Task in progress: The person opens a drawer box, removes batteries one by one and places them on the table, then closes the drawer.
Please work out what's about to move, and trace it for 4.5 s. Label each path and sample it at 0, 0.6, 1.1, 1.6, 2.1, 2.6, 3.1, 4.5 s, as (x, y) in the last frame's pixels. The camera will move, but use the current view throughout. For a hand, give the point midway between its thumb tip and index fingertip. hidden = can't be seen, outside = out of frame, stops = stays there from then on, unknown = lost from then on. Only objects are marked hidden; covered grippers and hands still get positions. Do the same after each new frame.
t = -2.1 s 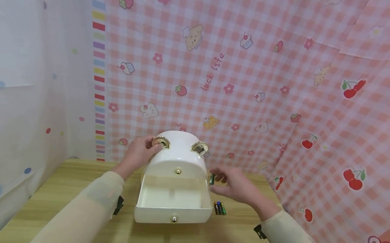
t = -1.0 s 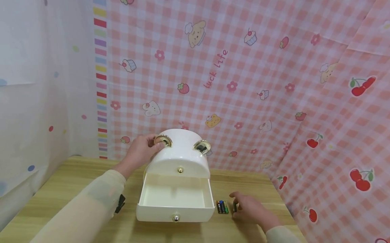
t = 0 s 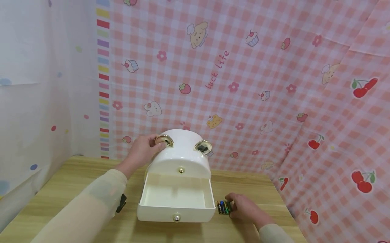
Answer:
white rectangular drawer with gold knob: (177, 199) (177, 199) (177, 199) (177, 199) (177, 199) (177, 199) (176, 199) (177, 186)
right hand: (226, 204) (226, 204) (226, 205) (223, 199) (204, 228) (184, 220) (173, 215) (174, 189)

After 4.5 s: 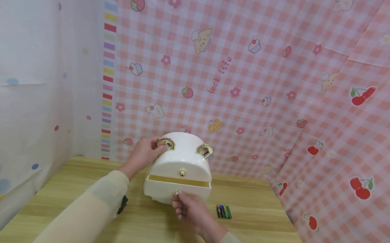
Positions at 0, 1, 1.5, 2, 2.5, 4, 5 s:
right hand: (175, 191) (176, 185) (176, 185) (177, 182) (176, 183) (173, 199) (172, 199)

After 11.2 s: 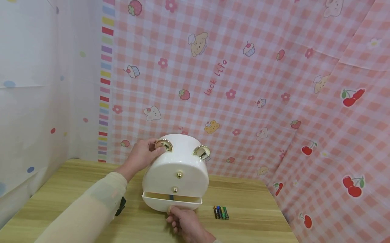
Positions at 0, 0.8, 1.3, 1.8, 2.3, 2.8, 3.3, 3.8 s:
white curved drawer with gold knob: (172, 202) (172, 203) (171, 205) (171, 207) (171, 209) (171, 211) stops
right hand: (169, 206) (168, 209) (167, 212) (167, 216) (167, 221) (167, 224) (167, 226) (168, 229)

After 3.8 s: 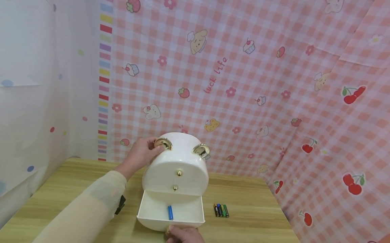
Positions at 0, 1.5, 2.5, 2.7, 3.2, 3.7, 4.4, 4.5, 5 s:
right hand: (168, 227) (167, 229) (171, 206) (172, 211) (170, 211) (174, 211) stops

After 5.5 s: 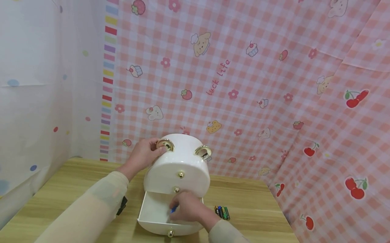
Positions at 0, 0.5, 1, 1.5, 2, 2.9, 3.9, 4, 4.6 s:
light blue battery: (174, 211) (187, 217) (227, 222) (223, 233) stops
right hand: (171, 210) (185, 214) (221, 219) (218, 229) stops

